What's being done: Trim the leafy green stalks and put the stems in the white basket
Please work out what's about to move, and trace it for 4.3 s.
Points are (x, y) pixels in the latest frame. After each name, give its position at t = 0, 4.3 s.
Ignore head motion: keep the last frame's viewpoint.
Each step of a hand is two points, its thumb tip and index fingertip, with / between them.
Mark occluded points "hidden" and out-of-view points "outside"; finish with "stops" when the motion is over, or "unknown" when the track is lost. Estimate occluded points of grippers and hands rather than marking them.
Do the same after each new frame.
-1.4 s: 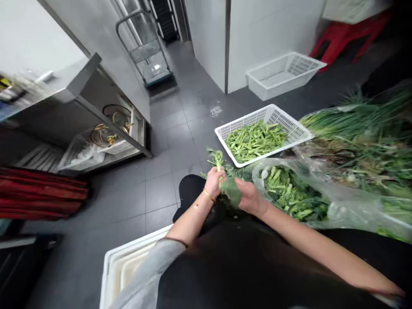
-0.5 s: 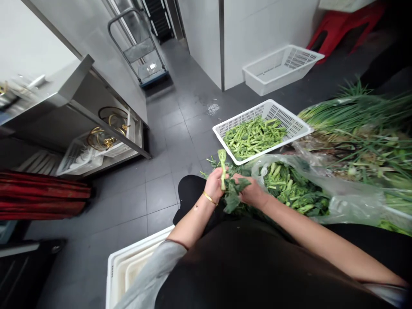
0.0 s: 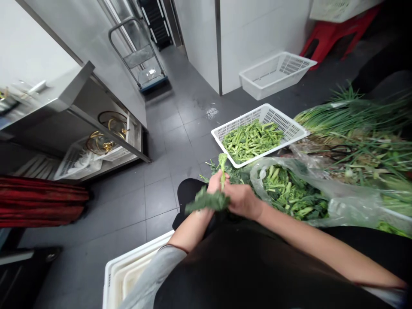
left hand: (222, 168)/(228, 177) (256, 162)/(257, 175)
right hand: (225, 191)/(227, 192) (287, 179)/(288, 172)

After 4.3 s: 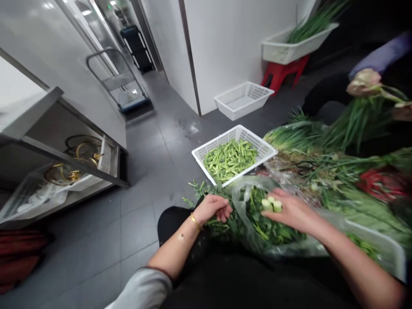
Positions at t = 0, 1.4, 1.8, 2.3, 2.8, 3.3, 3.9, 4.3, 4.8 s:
bunch of leafy green stalks: (272, 208) (190, 205) (190, 204) (186, 202) (189, 209) (196, 207) (189, 206) (191, 209) (180, 207)
left hand: (231, 199)/(234, 211) (198, 205)/(200, 207) (202, 211)/(197, 205) (196, 210)/(198, 211) unknown
right hand: (263, 213)/(263, 204) (202, 215)/(210, 219) (201, 204)/(208, 213) (201, 205)/(208, 210) (201, 217)/(207, 219) (204, 197)/(212, 201) (198, 201)/(202, 201) (205, 205)/(209, 211) unknown

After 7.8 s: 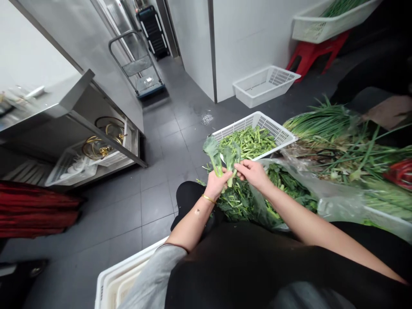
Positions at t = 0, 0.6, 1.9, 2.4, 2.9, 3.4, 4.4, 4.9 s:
bunch of leafy green stalks: (222, 161) (216, 162) (204, 164) (213, 165) (221, 162) (251, 139) (233, 171) (229, 166)
left hand: (234, 172)/(229, 175) (229, 168)/(226, 173) (212, 167)/(215, 170) (219, 169)/(222, 174) (230, 162)/(234, 165) (258, 160)/(255, 155) unknown
right hand: (233, 169)/(241, 178) (231, 181)/(234, 184) (225, 194)/(230, 191) (228, 178)/(233, 185) (286, 176)/(288, 183) (296, 176)/(296, 181) (233, 175)/(239, 182) (229, 169)/(230, 177)

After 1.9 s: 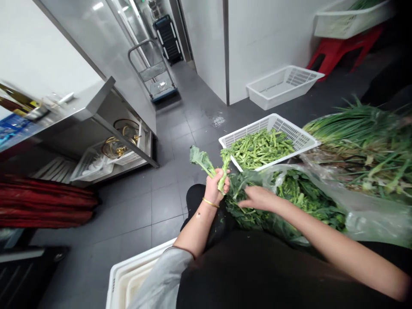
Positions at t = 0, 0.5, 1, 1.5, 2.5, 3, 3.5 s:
bunch of leafy green stalks: (216, 167) (225, 169) (233, 165) (266, 142) (246, 175) (241, 170) (235, 172)
left hand: (224, 171)/(227, 173) (232, 173)/(235, 178) (243, 166)/(247, 170) (274, 165)/(270, 160) unknown
right hand: (237, 200)/(243, 196) (241, 183)/(246, 191) (308, 183)/(309, 191) (319, 183)/(319, 189) (247, 180)/(252, 187) (242, 173)/(243, 182) unknown

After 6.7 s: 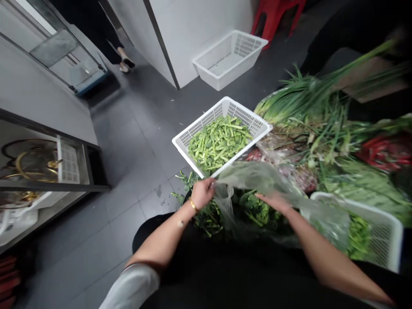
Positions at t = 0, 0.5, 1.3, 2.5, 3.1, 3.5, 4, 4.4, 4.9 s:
bunch of leafy green stalks: hidden hidden (193, 257) (155, 237) (154, 251) (162, 253) (167, 242) (162, 261) (151, 263)
left hand: (214, 188)/(219, 187) (208, 282)/(246, 304) (202, 282)/(201, 250) (167, 235)/(169, 232) (166, 247)/(169, 241) (173, 276)/(179, 248) (173, 262)/(171, 244) (169, 288)/(177, 253) (162, 275)/(164, 249)

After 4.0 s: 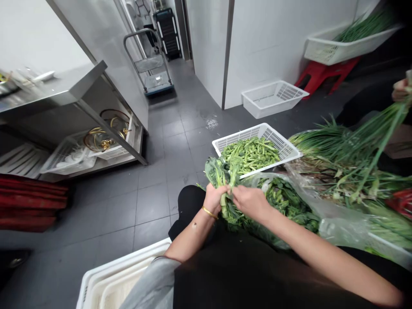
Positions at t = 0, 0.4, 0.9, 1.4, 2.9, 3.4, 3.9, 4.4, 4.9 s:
bunch of leafy green stalks: (223, 179) (226, 180) (221, 177) (229, 179) (264, 178) (257, 144) (253, 170) (223, 182) (220, 184)
small paring knife: hidden hidden hidden hidden hidden hidden (327, 181) (248, 178) (248, 180)
left hand: (231, 184)/(226, 181) (232, 190)/(232, 183) (229, 182)/(226, 177) (237, 194)/(232, 188) (259, 186)/(261, 188) (261, 148)/(258, 145) (256, 178)/(260, 170) (226, 189)/(231, 180) (224, 186)/(224, 179)
right hand: (234, 194)/(235, 196) (236, 174)/(241, 180) (233, 188)/(238, 194) (240, 171)/(244, 178) (279, 173)/(285, 179) unknown

